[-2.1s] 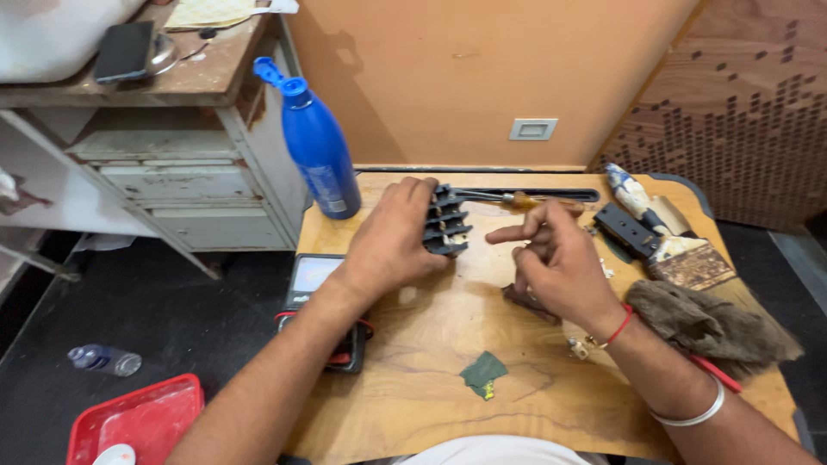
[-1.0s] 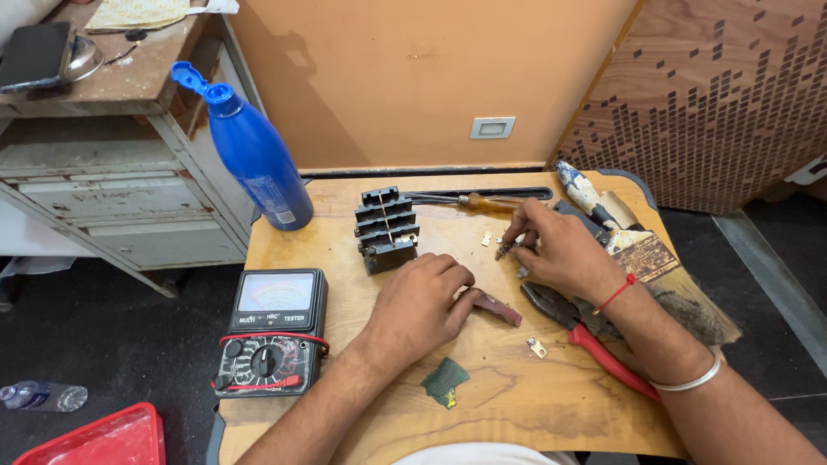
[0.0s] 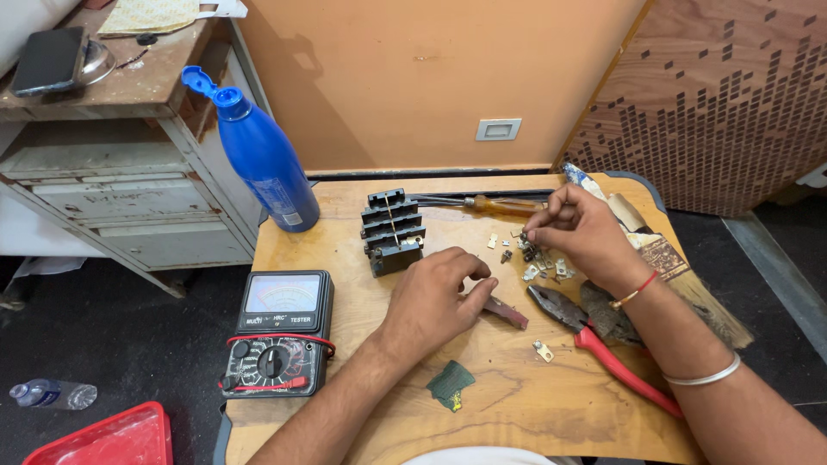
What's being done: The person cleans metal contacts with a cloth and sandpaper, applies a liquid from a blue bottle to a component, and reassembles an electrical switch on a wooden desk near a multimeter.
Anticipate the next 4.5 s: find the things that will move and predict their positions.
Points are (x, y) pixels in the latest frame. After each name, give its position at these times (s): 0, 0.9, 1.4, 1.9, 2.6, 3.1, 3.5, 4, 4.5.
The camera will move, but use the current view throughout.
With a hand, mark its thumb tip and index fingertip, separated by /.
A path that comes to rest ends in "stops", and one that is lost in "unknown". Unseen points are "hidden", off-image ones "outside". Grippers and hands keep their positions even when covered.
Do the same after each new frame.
folded reddish-brown sandpaper: (505, 313) (505, 313) (505, 313) (505, 313) (505, 313) (505, 313) (505, 313) (490, 304) (529, 257)
small metal terminal screw: (526, 238) (521, 248) (508, 267) (506, 345) (522, 300) (533, 270) (506, 271) (489, 266) (483, 257)
small square metal washer: hidden hidden (505, 269) (494, 268) hidden hidden (480, 275) stops
left hand: (489, 285)/(483, 280) (498, 272)/(492, 255) (504, 278)/(503, 261) (495, 280)/(493, 269) (480, 282)/(478, 276) (481, 273)/(482, 258) (500, 285)/(500, 264) (486, 274)/(492, 264) (480, 265)/(481, 254)
right hand: (534, 233)/(551, 215) (536, 242)/(558, 229) (524, 264)/(543, 248) (509, 269)/(530, 255) (548, 436)/(535, 424) (545, 280)/(531, 266) (520, 274)/(517, 252) (502, 315)/(511, 291) (526, 270)/(534, 256)

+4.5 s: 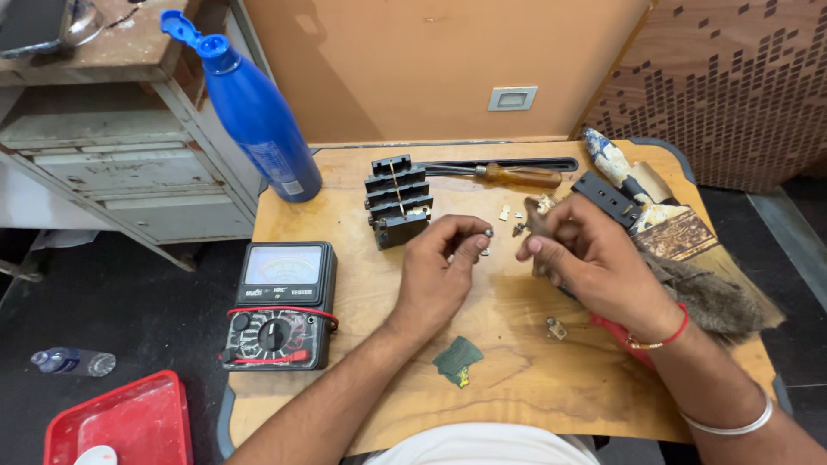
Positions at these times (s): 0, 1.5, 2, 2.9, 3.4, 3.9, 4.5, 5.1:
folded reddish-brown sandpaper: (538, 230) (521, 239) (509, 258) (504, 244) (484, 257) (490, 253) (511, 240) (489, 254)
small metal terminal screw: (488, 232) (499, 236) (502, 251) (512, 262) hidden hidden (504, 249) hidden
left hand: (485, 241)/(486, 230) (497, 242)/(497, 242) (499, 256)/(500, 260) (504, 263)/(501, 264) (490, 244)/(489, 250) (494, 245)/(486, 254) (499, 251)/(498, 254) (500, 246)/(495, 254)
right hand: (534, 247)/(543, 233) (526, 235)/(526, 209) (509, 245)/(515, 233) (515, 250)/(521, 245) (501, 258)/(506, 250) (505, 258)/(512, 251) (526, 250)/(537, 244) (508, 254)/(519, 247)

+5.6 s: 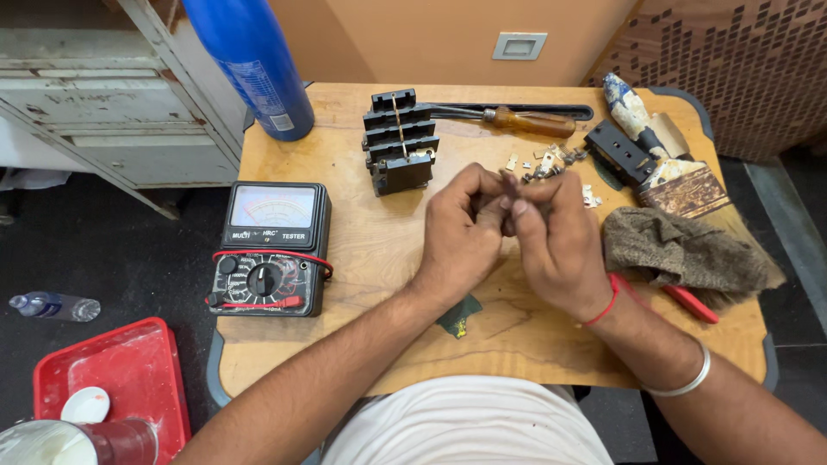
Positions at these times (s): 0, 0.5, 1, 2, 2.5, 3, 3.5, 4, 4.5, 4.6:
folded reddish-brown sandpaper: (512, 187) (518, 182) (521, 182) (558, 184) (535, 190) (533, 185) (531, 191) (532, 192) (555, 169) (578, 160)
left hand: (509, 196)/(509, 202) (515, 205)/(513, 211) (518, 204)/(517, 207) (531, 209)/(529, 192) (530, 215)/(526, 212) (527, 216)/(522, 217) (529, 214)/(516, 220) (528, 217)/(519, 222) (527, 221)/(517, 216) (523, 215)/(509, 212)
right hand: (525, 197)/(535, 192) (528, 196)/(538, 192) (529, 203)/(539, 199) (564, 197)/(559, 181) (549, 195)/(548, 190) (545, 196)/(550, 194) (543, 201)/(547, 200) (545, 197)/(547, 197) (574, 162)/(566, 169) (601, 164)/(589, 167)

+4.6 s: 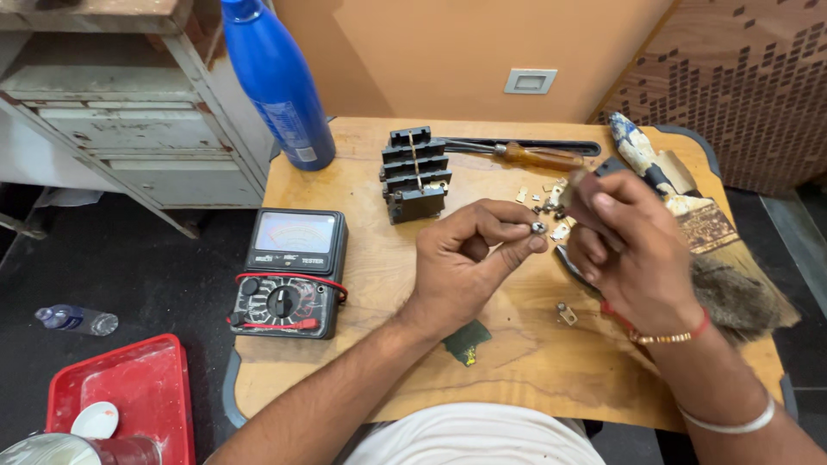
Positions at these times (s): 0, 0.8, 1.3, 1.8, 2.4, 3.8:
folded reddish-brown sandpaper: (584, 196) (545, 227) (538, 231) (565, 223) (547, 220) (536, 213)
left hand: (531, 246)/(518, 243) (529, 241)/(512, 242) (524, 249)/(505, 240) (525, 226)/(535, 236) (511, 254)/(523, 238) (512, 232)/(506, 228)
right hand: (606, 201)/(594, 204) (545, 236)/(554, 231) (538, 244)/(535, 219) (554, 229)/(553, 212) (553, 232)/(547, 235) (541, 227)/(535, 234)

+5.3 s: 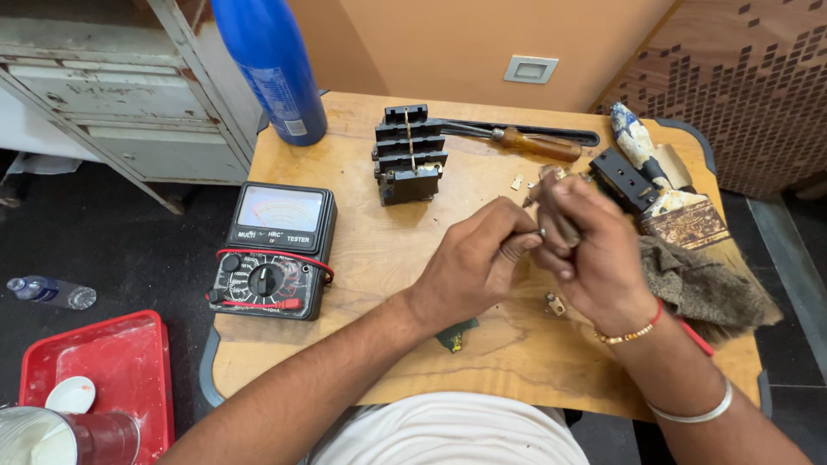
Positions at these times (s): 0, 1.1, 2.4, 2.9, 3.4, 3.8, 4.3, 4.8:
folded reddish-brown sandpaper: (553, 207) (532, 199) (531, 218) (546, 216) (527, 197) (539, 195) (541, 209) (545, 217)
left hand: (538, 241)/(529, 233) (504, 244)/(520, 232) (494, 218)/(510, 205) (515, 226)/(507, 219) (514, 262)/(525, 256) (521, 267)/(529, 263) (508, 234)/(515, 226) (523, 221)/(525, 227)
right hand: (563, 189)/(547, 197) (545, 202)/(545, 208) (540, 213)/(540, 211) (554, 215)/(542, 199) (532, 201)/(532, 219) (541, 195)/(539, 210) (544, 214)/(538, 218) (544, 210)/(540, 208)

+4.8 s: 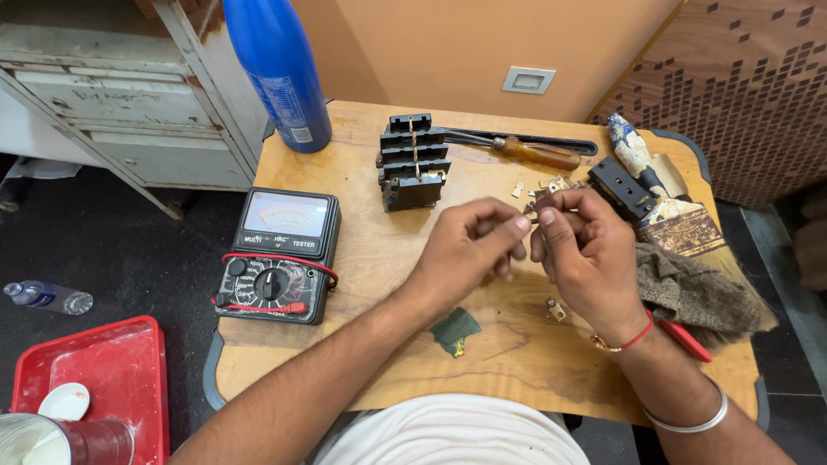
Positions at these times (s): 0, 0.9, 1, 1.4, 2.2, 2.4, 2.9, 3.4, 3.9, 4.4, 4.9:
folded reddish-brown sandpaper: (545, 222) (542, 219) (541, 218) (558, 242) (548, 207) (542, 212) (540, 211) (536, 212) (561, 211) (539, 210) (542, 209)
left hand: (524, 226)/(526, 232) (518, 228)/(514, 231) (519, 224)/(513, 228) (521, 225)/(513, 225) (534, 224)/(538, 256) (516, 218)/(518, 250) (529, 263)/(526, 252) (524, 221)/(510, 226) (524, 224)/(508, 235) (529, 239)/(520, 235) (522, 251)/(523, 238)
right hand: (545, 216)/(540, 213) (548, 208)/(552, 213) (551, 210)/(557, 213) (568, 211)/(569, 209) (553, 217)/(565, 207) (547, 221)/(560, 212) (552, 217)/(554, 210) (544, 220)/(549, 217) (566, 220)/(574, 216) (550, 211)/(554, 209) (553, 213)/(554, 212)

